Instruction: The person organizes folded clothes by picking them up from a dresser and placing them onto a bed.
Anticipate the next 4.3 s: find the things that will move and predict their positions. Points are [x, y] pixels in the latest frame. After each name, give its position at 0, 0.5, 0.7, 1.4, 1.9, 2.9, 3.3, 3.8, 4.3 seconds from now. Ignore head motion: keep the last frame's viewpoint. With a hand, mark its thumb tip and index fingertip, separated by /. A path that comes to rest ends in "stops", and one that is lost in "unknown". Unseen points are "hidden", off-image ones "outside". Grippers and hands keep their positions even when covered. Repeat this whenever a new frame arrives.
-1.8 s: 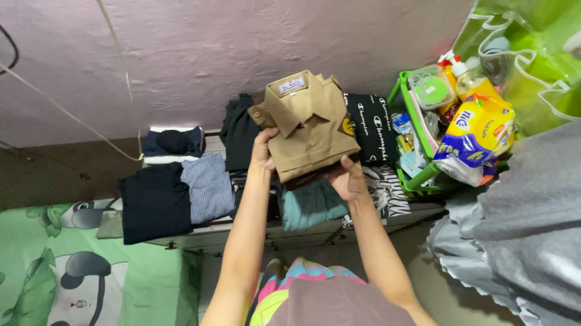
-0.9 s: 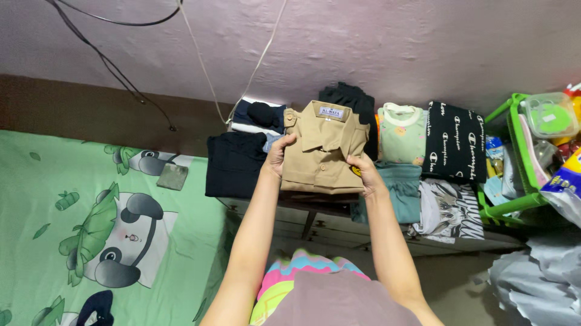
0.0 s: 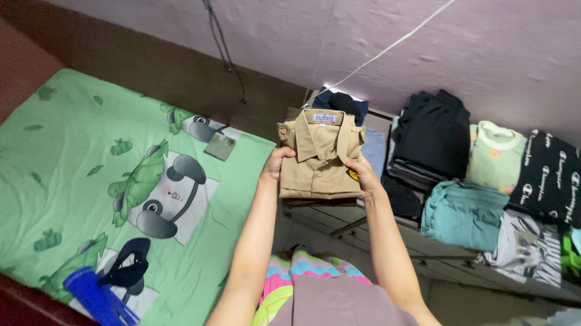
folded khaki uniform shirt bundle: [320, 156] [191, 176] [143, 182] [155, 171] [214, 170] [237, 157] [255, 164] stops
left hand: [292, 153]/[298, 133] [209, 182]/[213, 169] [185, 189]/[184, 172] [156, 190]/[171, 177] [207, 181]/[214, 174] [225, 162]/[225, 159] [230, 161]/[231, 157] [237, 170]/[247, 165] [271, 159]/[291, 156]
right hand: [345, 158]/[343, 145] [296, 152]/[259, 153] [242, 163]/[232, 157] [232, 171]/[233, 169] [250, 180]/[258, 168] [262, 161]/[271, 152] [255, 160]/[261, 150] [264, 180]/[271, 168] [310, 190]/[323, 172]

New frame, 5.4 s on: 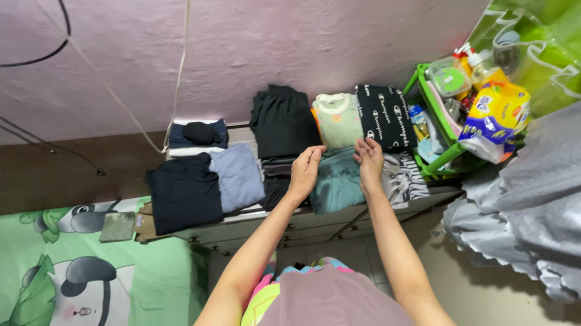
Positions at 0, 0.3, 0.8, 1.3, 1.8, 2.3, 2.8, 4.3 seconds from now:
black Champion-print garment: [385, 118] [385, 118] [385, 118] [389, 111] [391, 113] [341, 122] [294, 142] [221, 180]
left hand: [318, 149]/[323, 147] [327, 143]/[333, 144] [360, 132]/[363, 133] [381, 122]/[380, 122] [371, 123]/[373, 125] [284, 110]/[315, 95] [236, 136]/[266, 126] [181, 167]/[205, 159]
right hand: [363, 148]/[366, 139] [386, 150]/[395, 145] [401, 140]/[402, 139] [425, 138]/[405, 146] [400, 124]/[407, 114] [363, 137]/[360, 121] [323, 142]/[322, 131] [301, 153]/[297, 158]

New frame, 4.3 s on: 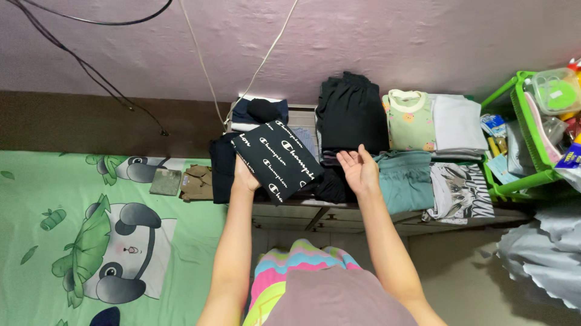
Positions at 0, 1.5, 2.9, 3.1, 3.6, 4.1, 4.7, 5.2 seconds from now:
black elastic-waist shorts: [351, 113] [352, 109] [276, 144] [270, 153] [273, 155] [268, 154] stops
left hand: [241, 140]/[265, 136] [334, 119]/[339, 123] [209, 124]/[243, 103] [210, 125]/[240, 114] [233, 123]/[227, 120] [270, 149]/[267, 127] [269, 152]/[261, 128] [272, 167]/[257, 144]
right hand: [362, 145]/[356, 151] [397, 135]/[387, 148] [296, 165]/[299, 144] [290, 174]/[295, 154] [298, 170]/[319, 146] [269, 166]/[272, 141] [269, 168]/[273, 145] [283, 183]/[282, 166]

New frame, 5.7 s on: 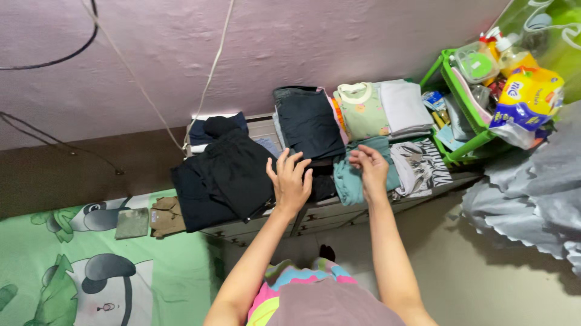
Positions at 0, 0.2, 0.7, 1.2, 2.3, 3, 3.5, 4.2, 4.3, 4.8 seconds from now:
folded white cloth: [404, 107] [404, 107] [417, 101] [419, 98] [352, 137] [339, 142] [356, 137] [337, 126] stops
folded light gray garment: hidden hidden hidden [465, 97] [465, 97] [466, 84] [499, 88] [534, 82] [534, 88] [458, 156]
left hand: [310, 171]/[308, 162] [346, 161]/[345, 153] [377, 150]/[377, 142] [378, 144]/[375, 139] [309, 137]/[328, 124] [305, 145]/[318, 131] [327, 130]/[338, 122] [388, 129]/[427, 138] [377, 127]/[420, 123] [403, 171]/[392, 154]
right hand: [361, 153]/[360, 147] [405, 140]/[401, 136] [428, 121]/[417, 119] [419, 108]/[418, 104] [411, 140]/[407, 136] [415, 114]/[413, 105] [440, 108]/[436, 99] [456, 112]/[452, 98] [460, 121]/[451, 107] [438, 170]/[440, 154]

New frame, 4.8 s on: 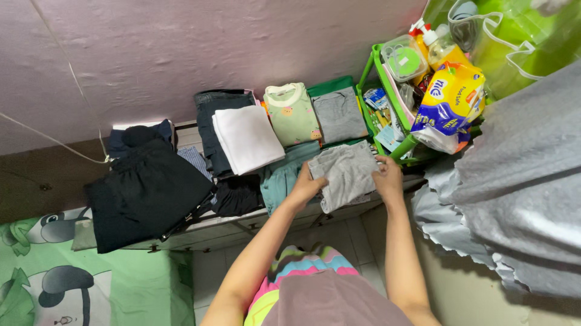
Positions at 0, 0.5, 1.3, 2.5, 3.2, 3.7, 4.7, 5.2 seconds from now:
folded gray shirt: [340, 115] [340, 115] [340, 115] [343, 106] [356, 161] [355, 173] stops
left hand: [326, 180]/[319, 161] [333, 165]/[316, 141] [314, 153]/[311, 147] [326, 147]/[344, 144] [348, 166]/[325, 134] [348, 175]/[353, 152] [345, 158]/[337, 139] [345, 157]/[343, 147]
right hand: [370, 174]/[373, 157] [381, 166]/[383, 164] [343, 137]/[345, 132] [369, 115]/[362, 104] [379, 157]/[373, 142] [375, 162]/[372, 148] [362, 133]/[365, 124] [363, 124]/[357, 119]

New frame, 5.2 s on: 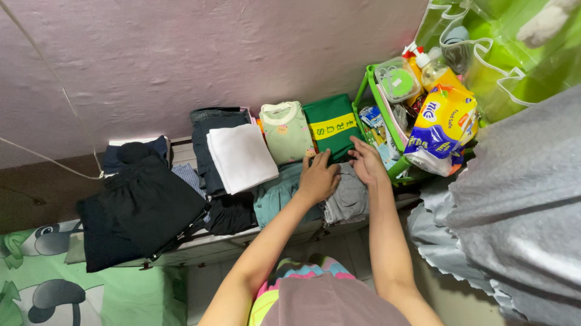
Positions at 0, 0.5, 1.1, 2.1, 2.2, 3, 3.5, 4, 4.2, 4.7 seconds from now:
folded white cloth: [241, 157] [241, 157] [241, 157] [241, 157] [241, 157] [241, 157] [245, 149] [246, 149] [229, 152] [236, 141]
green garment with yellow lettered stripe: [333, 126] [343, 119] [339, 123] [191, 206] [166, 210] [66, 265] [42, 282] [43, 275] [39, 276] [50, 274]
left hand: [338, 178]/[336, 168] [335, 162]/[329, 143] [311, 145]/[300, 123] [249, 141]/[274, 131] [226, 148]/[251, 133] [103, 236]/[129, 212] [114, 235]/[141, 213] [122, 229]/[148, 208] [121, 228]/[146, 205] [129, 222]/[155, 202]
right hand: [357, 144]/[351, 139] [357, 142]/[355, 144] [336, 133]/[337, 129] [312, 152]/[301, 140] [293, 161]/[281, 147] [257, 182]/[249, 182] [268, 165]/[259, 164] [254, 162]/[262, 164] [226, 172]/[245, 155] [238, 157]/[238, 136]

